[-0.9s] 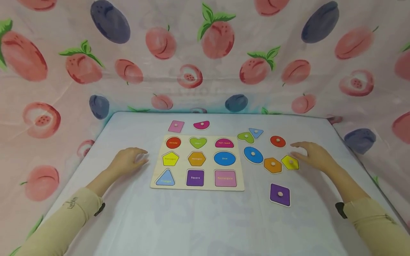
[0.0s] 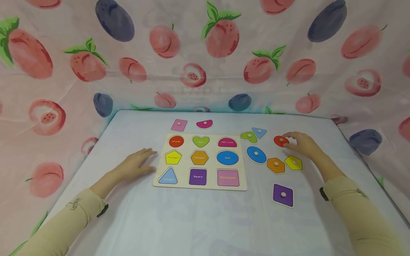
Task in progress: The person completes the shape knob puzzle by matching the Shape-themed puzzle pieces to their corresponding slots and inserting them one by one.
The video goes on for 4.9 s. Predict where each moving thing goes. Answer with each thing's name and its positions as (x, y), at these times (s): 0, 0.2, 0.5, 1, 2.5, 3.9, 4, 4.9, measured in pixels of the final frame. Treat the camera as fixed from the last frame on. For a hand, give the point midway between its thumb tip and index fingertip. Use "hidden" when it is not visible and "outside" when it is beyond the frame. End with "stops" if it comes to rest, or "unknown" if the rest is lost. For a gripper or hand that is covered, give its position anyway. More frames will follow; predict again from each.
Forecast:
red circle puzzle piece: (281, 141) (281, 141) (281, 141) (281, 142) (280, 142) (251, 134) (247, 133) (217, 133)
left hand: (158, 161) (160, 162) (163, 165) stops
right hand: (283, 141) (283, 140) (281, 141) (281, 142) (279, 139) (251, 133) (247, 132) (218, 131)

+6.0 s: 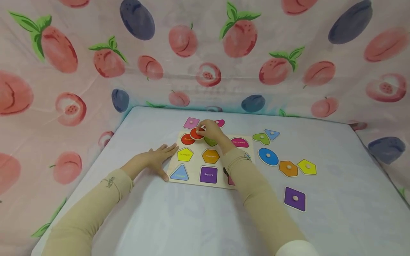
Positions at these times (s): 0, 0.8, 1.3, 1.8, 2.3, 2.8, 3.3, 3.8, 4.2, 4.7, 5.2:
red circle puzzle piece: (197, 134) (188, 138) stops
right hand: (198, 132) (188, 136) (189, 137) (190, 136) (201, 133) (213, 131) (227, 133) (247, 136) (264, 135) (268, 135) (262, 137)

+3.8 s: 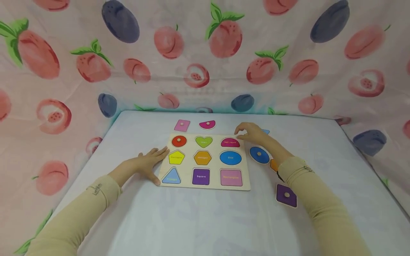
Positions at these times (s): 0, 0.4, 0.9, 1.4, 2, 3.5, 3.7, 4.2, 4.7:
green heart puzzle piece: (252, 137) (252, 137) (252, 137) (252, 137) (252, 138) (243, 132) (243, 132) (232, 132) (218, 133)
right hand: (237, 136) (254, 134) (257, 134) (253, 136) (253, 135) (241, 130) (240, 131) (231, 131) (217, 132)

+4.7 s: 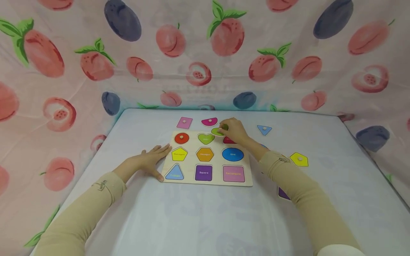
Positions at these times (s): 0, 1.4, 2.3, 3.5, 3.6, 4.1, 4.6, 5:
green heart puzzle piece: (220, 131) (205, 138) stops
right hand: (220, 130) (206, 138) (208, 138) (219, 135) (220, 135) (217, 129) (213, 120) (212, 120)

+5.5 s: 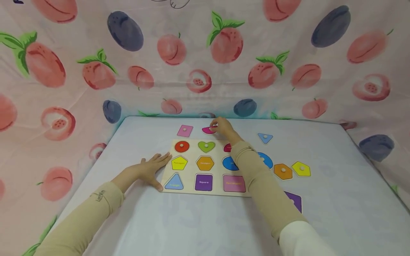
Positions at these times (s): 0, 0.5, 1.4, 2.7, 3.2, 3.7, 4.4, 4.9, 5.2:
magenta semicircle puzzle piece: (209, 130) (209, 130) (213, 131) (226, 131) (231, 135) (233, 142) (232, 146) stops
right hand: (212, 128) (210, 130) (215, 130) (225, 128) (232, 132) (237, 141) (236, 146) stops

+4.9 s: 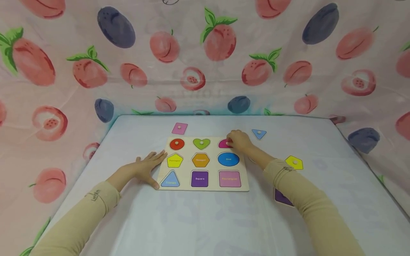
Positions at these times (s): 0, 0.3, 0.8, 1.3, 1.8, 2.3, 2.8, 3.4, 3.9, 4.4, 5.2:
right hand: (229, 143) (228, 143) (228, 143) (232, 143) (240, 138) (253, 133) (259, 132) (260, 130) (262, 131) (260, 132) (257, 129)

